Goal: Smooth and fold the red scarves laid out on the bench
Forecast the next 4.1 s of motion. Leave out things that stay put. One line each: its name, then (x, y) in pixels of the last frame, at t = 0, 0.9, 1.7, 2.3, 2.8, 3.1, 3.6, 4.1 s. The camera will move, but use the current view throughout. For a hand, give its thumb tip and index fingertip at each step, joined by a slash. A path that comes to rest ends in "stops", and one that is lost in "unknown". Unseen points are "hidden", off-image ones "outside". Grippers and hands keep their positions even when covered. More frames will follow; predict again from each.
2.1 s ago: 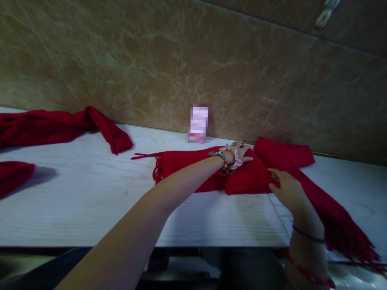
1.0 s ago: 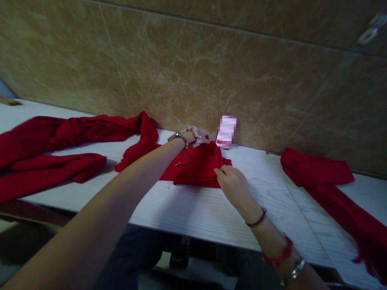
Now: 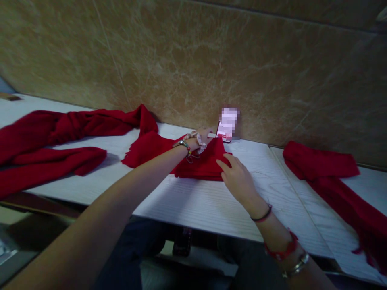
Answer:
red fringed scarf: (192, 164) (190, 158) (184, 158) (188, 160) (188, 160) (185, 159) (188, 159) (189, 160)
right hand: (224, 170)/(216, 162) (217, 169)/(208, 164) (218, 175)/(209, 170) (208, 148)/(205, 140) (219, 149)/(220, 141) (213, 163)/(213, 152) (213, 150)/(215, 138) (217, 152)/(220, 146)

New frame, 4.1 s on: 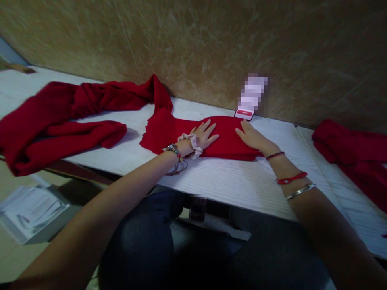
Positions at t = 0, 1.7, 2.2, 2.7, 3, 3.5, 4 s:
red fringed scarf: (204, 137) (222, 141) (219, 139) (220, 140) (242, 141) (264, 142) (265, 143)
right hand: (235, 129)/(238, 123) (208, 168)/(203, 153) (209, 167)/(204, 153) (212, 166)/(208, 152) (232, 162)/(228, 151) (233, 159)/(228, 145) (235, 157)/(227, 147)

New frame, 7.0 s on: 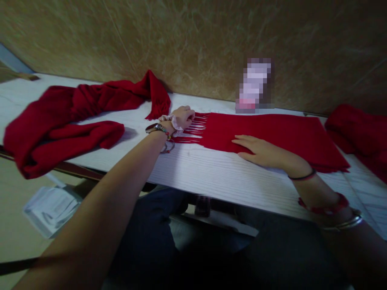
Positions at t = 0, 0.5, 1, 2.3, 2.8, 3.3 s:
red fringed scarf: (263, 134) (262, 133) (264, 134) (264, 134) (261, 142) (256, 139)
left hand: (189, 121)/(192, 121) (200, 112)/(204, 106) (191, 118)/(191, 112) (191, 115)/(189, 113) (210, 122)/(211, 116) (186, 118)/(188, 113)
right hand: (237, 153)/(230, 143) (237, 153)/(228, 143) (238, 153)/(229, 143) (238, 153)/(229, 143) (246, 126)/(242, 115) (262, 124)/(258, 114)

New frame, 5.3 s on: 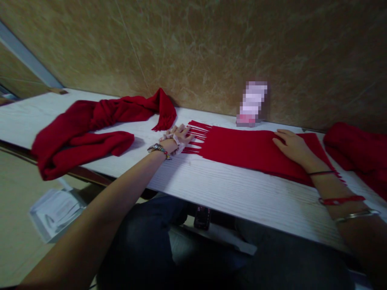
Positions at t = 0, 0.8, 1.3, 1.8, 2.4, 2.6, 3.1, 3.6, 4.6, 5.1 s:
red fringed scarf: (257, 151) (257, 152) (266, 151) (270, 148) (272, 148) (272, 148) (272, 149) (273, 147) (275, 148) (271, 148)
left hand: (190, 140)/(193, 136) (213, 151)/(220, 149) (211, 149)/(219, 146) (210, 137)/(217, 132) (193, 134)/(202, 125) (195, 137)/(198, 121) (212, 143)/(214, 124) (215, 140)/(215, 126) (204, 145)/(214, 130) unknown
right hand: (274, 139)/(269, 133) (275, 139)/(271, 134) (231, 170)/(223, 158) (239, 147)/(234, 144) (240, 147)/(235, 145) (239, 147)/(236, 144) (238, 146)/(236, 144) (239, 146)/(237, 145) (240, 147)/(237, 147) (235, 155)/(229, 154)

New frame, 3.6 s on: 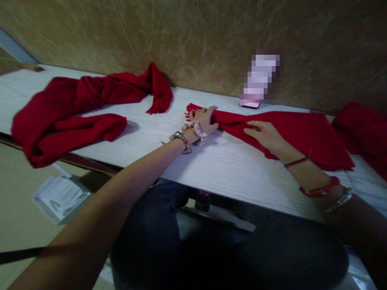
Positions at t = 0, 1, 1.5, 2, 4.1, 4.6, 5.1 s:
left hand: (215, 124)/(215, 108) (203, 129)/(214, 113) unknown
right hand: (242, 130)/(239, 128) (243, 131)/(239, 131) (238, 139)/(231, 138) (235, 143)/(226, 143) (232, 149)/(225, 136) stops

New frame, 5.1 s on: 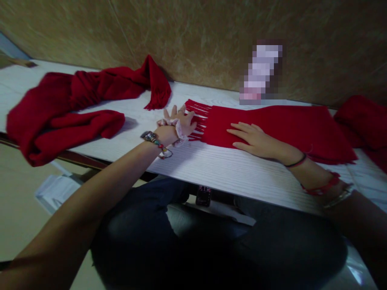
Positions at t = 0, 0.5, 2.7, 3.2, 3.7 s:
left hand: (197, 123)/(196, 113) (207, 124)/(208, 124) (214, 118)/(215, 112) (222, 109)/(220, 101) (199, 109)/(196, 104)

